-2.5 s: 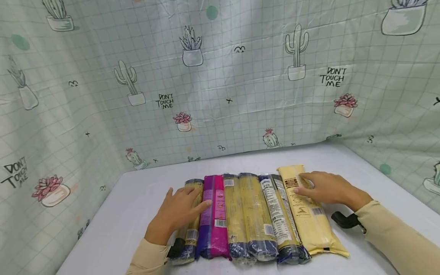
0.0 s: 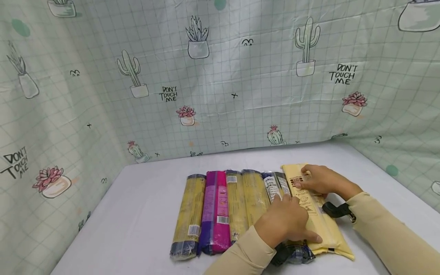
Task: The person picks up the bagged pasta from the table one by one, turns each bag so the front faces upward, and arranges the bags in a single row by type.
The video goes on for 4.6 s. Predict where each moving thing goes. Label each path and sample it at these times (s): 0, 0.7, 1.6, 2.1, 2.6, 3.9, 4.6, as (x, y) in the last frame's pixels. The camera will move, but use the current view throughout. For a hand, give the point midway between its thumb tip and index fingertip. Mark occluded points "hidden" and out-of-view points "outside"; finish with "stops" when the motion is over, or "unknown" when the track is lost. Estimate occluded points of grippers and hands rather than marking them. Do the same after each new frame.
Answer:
pale yellow pasta bag: (313, 206) (313, 206) (311, 205) (310, 203) (309, 199) (304, 186) (299, 182)
left hand: (310, 233) (313, 239) (309, 235) (307, 225) (311, 219) (308, 189) (297, 186)
right hand: (297, 178) (301, 176) (299, 179) (299, 175) (300, 171) (303, 159) (301, 157)

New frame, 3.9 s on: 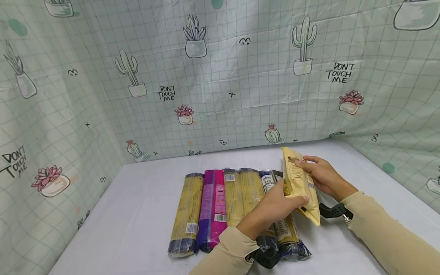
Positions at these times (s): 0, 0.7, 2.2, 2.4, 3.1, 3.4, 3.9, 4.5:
pale yellow pasta bag: (300, 184) (296, 180) (294, 167) (294, 167) stops
left hand: (305, 187) (294, 184) (302, 189) (303, 190) (306, 189) (306, 186) (292, 176) (297, 183)
right hand: (300, 157) (299, 156) (288, 157) (288, 159) (295, 160) (298, 157) stops

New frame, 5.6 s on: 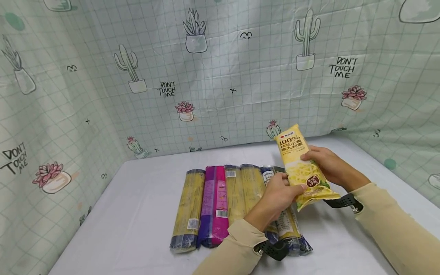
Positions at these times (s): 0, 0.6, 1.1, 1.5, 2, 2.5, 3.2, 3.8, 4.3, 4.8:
left hand: (301, 179) (311, 174) (311, 174) (311, 176) (313, 173) (313, 172) (311, 170) (312, 174) (312, 180) (313, 182)
right hand: (297, 152) (304, 151) (308, 150) (306, 152) (307, 152) (307, 152) (306, 155) (307, 155) (305, 157) (306, 159)

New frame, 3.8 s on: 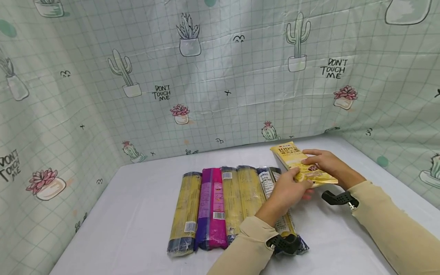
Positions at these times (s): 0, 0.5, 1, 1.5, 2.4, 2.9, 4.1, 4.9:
left hand: (306, 173) (307, 179) (308, 181) (308, 182) (311, 186) (303, 186) (268, 196) (266, 201)
right hand: (302, 154) (300, 157) (301, 158) (301, 160) (303, 163) (304, 160) (272, 179) (273, 180)

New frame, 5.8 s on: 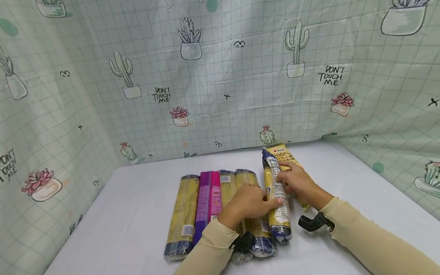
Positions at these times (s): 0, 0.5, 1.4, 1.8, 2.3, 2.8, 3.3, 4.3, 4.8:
blue and yellow spaghetti bag with white back label: (276, 195) (275, 189) (273, 187) (276, 184) (277, 175) (273, 170) stops
left hand: (273, 203) (276, 200) (276, 196) (276, 194) (275, 180) (273, 176) stops
right hand: (278, 169) (277, 167) (266, 171) (273, 169) (277, 159) (272, 162) stops

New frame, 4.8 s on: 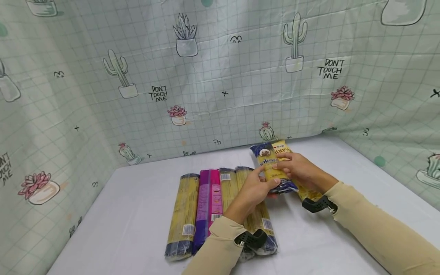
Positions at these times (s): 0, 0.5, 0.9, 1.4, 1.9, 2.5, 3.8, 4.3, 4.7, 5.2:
blue and yellow spaghetti bag with white back label: (272, 167) (275, 170) (275, 172) (273, 172) (272, 174) (271, 177) stops
left hand: (274, 171) (278, 175) (281, 178) (277, 180) (276, 184) (279, 187) (268, 185) (259, 183) (252, 185) (245, 188)
right hand: (275, 159) (274, 156) (275, 159) (274, 160) (273, 164) (277, 163) (280, 158) (284, 159) (281, 160) (272, 162)

